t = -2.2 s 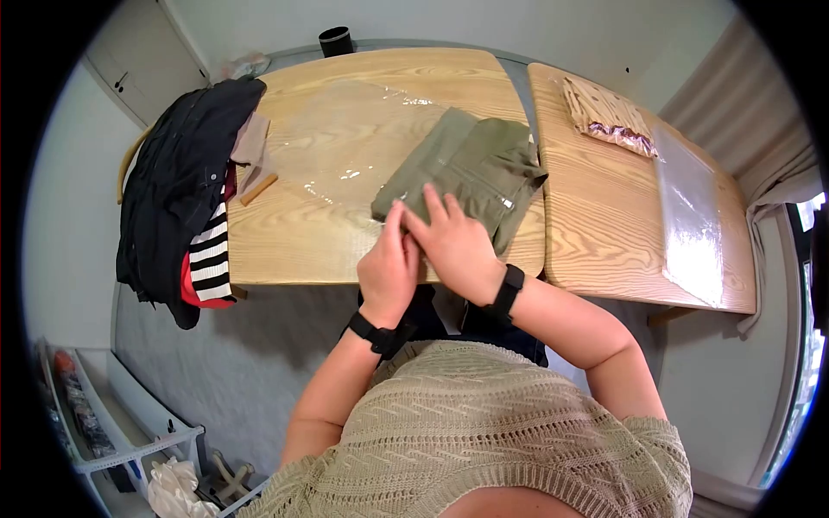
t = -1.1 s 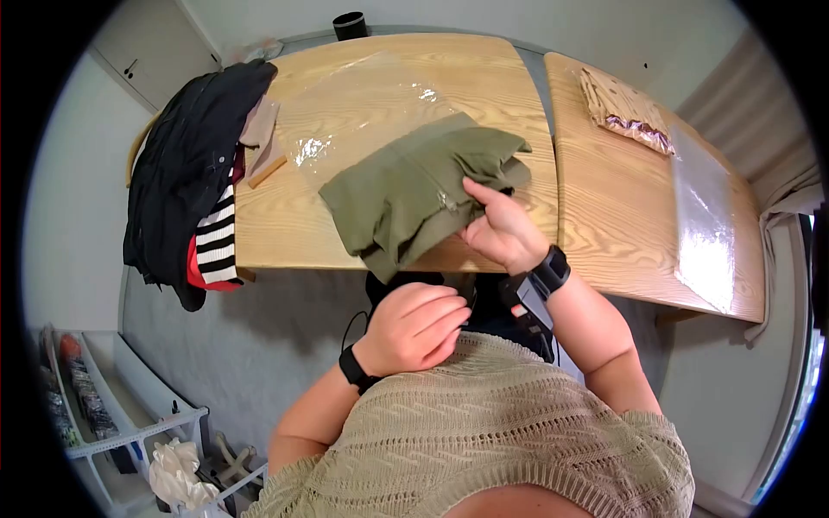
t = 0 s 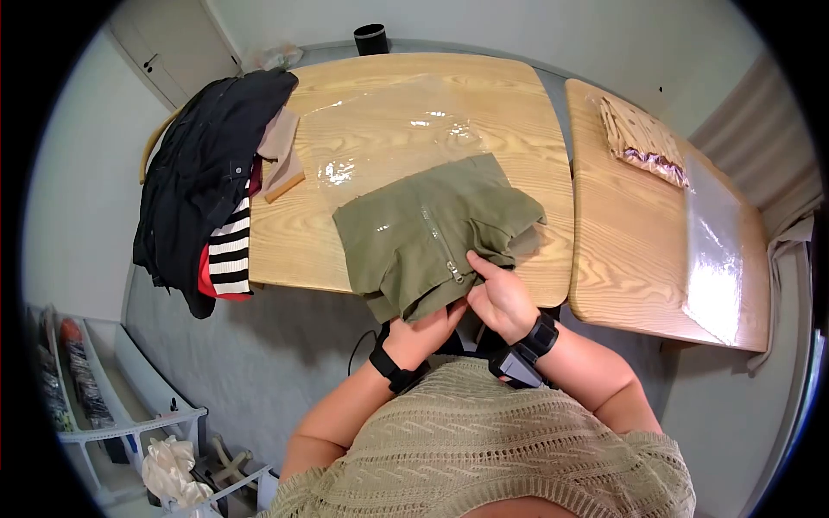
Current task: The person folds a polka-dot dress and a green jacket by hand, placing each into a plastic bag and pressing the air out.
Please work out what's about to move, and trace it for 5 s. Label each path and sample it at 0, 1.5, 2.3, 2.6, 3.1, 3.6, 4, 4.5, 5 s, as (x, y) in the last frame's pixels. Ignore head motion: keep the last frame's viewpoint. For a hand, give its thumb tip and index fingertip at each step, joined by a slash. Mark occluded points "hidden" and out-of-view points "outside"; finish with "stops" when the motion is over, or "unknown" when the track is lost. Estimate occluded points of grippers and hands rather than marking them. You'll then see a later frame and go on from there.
green jacket: (434, 233) (413, 228) (413, 213) (421, 215) (405, 192) (381, 135) (371, 113) (369, 139) (382, 140)
clear plastic bag: (404, 166) (395, 160) (399, 162) (403, 165) (399, 175) (398, 169) (391, 162) (396, 192) (381, 203)
left hand: (466, 294)/(458, 270) (467, 290)/(446, 262) (447, 254)/(429, 245) (451, 281)/(442, 254) (450, 279)/(439, 249) (448, 284)/(435, 248) (446, 284)/(435, 248) (418, 328)/(413, 295) (310, 166)/(315, 187)
right hand: (473, 245)/(463, 232) (484, 191)/(496, 179) (501, 213)/(502, 206) (451, 272)/(423, 234) (431, 230)/(404, 194) (399, 161)/(378, 138) (390, 137)/(368, 117) (402, 276)/(395, 269) (445, 133)/(464, 158)

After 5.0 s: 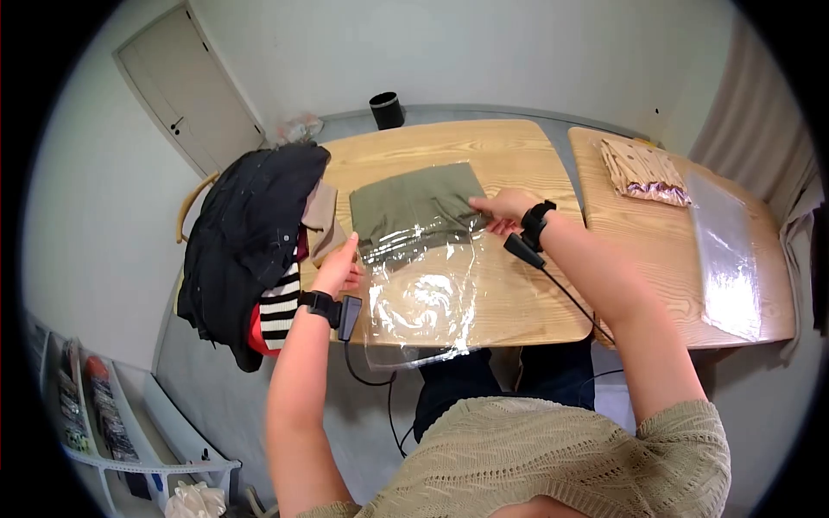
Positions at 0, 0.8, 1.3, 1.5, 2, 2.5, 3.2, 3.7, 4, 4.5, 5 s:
green jacket: (417, 210) (493, 256) (494, 257) (495, 258) (498, 281) stops
clear plastic bag: (421, 265) (500, 316) (501, 313) (502, 317) (497, 288) (498, 279) stops
left hand: (356, 235)/(360, 253) (411, 302)/(408, 293) (427, 331)/(448, 314) (423, 328)/(437, 314) (407, 304)/(424, 328) (414, 290)/(419, 315) (403, 297)/(405, 315) (492, 313)/(491, 268) unknown
right hand: (470, 199)/(488, 219) (604, 297)/(597, 270) (582, 310)/(564, 294) (582, 308)/(571, 298) (589, 298)/(578, 311) (587, 295)/(583, 304) (511, 290)/(516, 259) (510, 293)/(514, 258) (508, 293)/(512, 259) (507, 295)/(511, 261) (499, 296)/(492, 269)

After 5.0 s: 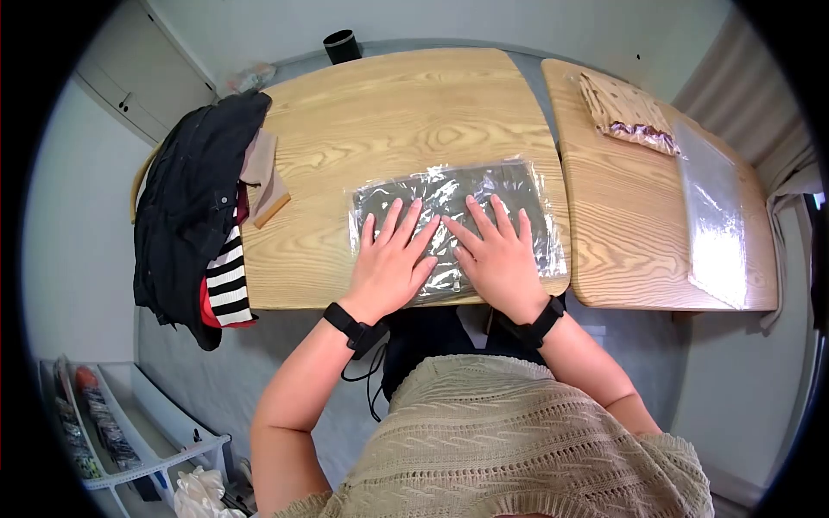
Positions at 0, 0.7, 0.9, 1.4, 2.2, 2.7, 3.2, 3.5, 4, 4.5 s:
green jacket: (449, 228) (449, 228) (449, 228) (447, 228) (429, 190) (422, 172) (465, 237) stops
clear plastic bag: (453, 228) (453, 228) (453, 228) (448, 227) (429, 187) (423, 169) (465, 237) stops
left hand: (433, 257)/(437, 216) (431, 257)/(434, 216) (430, 255)/(432, 217) (403, 313)/(400, 278) (312, 200)/(309, 182) (356, 228)/(350, 223) (389, 263)/(364, 247) (459, 251)/(451, 212) stops
right hand: (460, 248)/(451, 217) (458, 247)/(449, 216) (476, 252)/(469, 213) (531, 252)/(517, 226) (525, 203)/(535, 160) (527, 197)/(534, 186) (543, 244)/(559, 218) (475, 250)/(474, 213) stops

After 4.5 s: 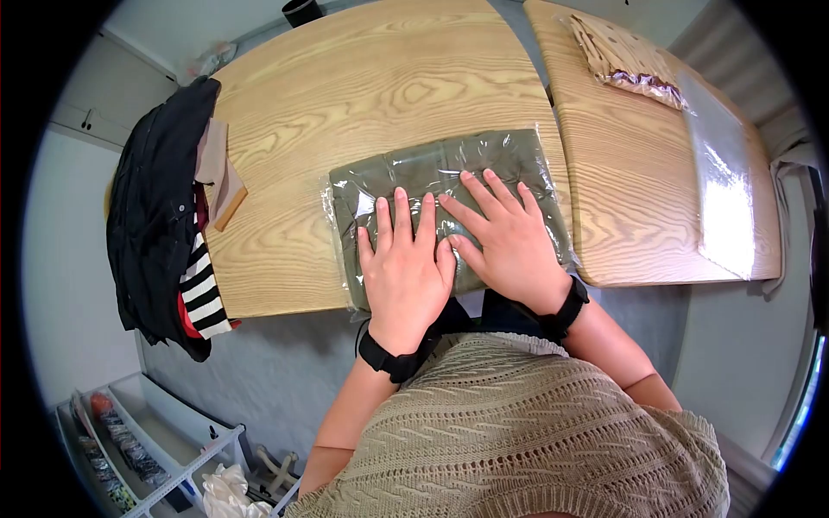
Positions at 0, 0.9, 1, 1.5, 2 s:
green jacket: (444, 214) (445, 213) (446, 210) (455, 186) (459, 187)
clear plastic bag: (444, 214) (445, 213) (446, 210) (455, 186) (458, 191)
left hand: (440, 237)/(426, 194) (354, 241)/(335, 240) (355, 239)/(343, 241) (374, 230)/(364, 221) (352, 242)/(362, 242)
right hand: (457, 234)/(450, 193) (528, 269)/(543, 201) (529, 264)/(547, 198) (532, 269)/(541, 255) (498, 208)/(481, 187)

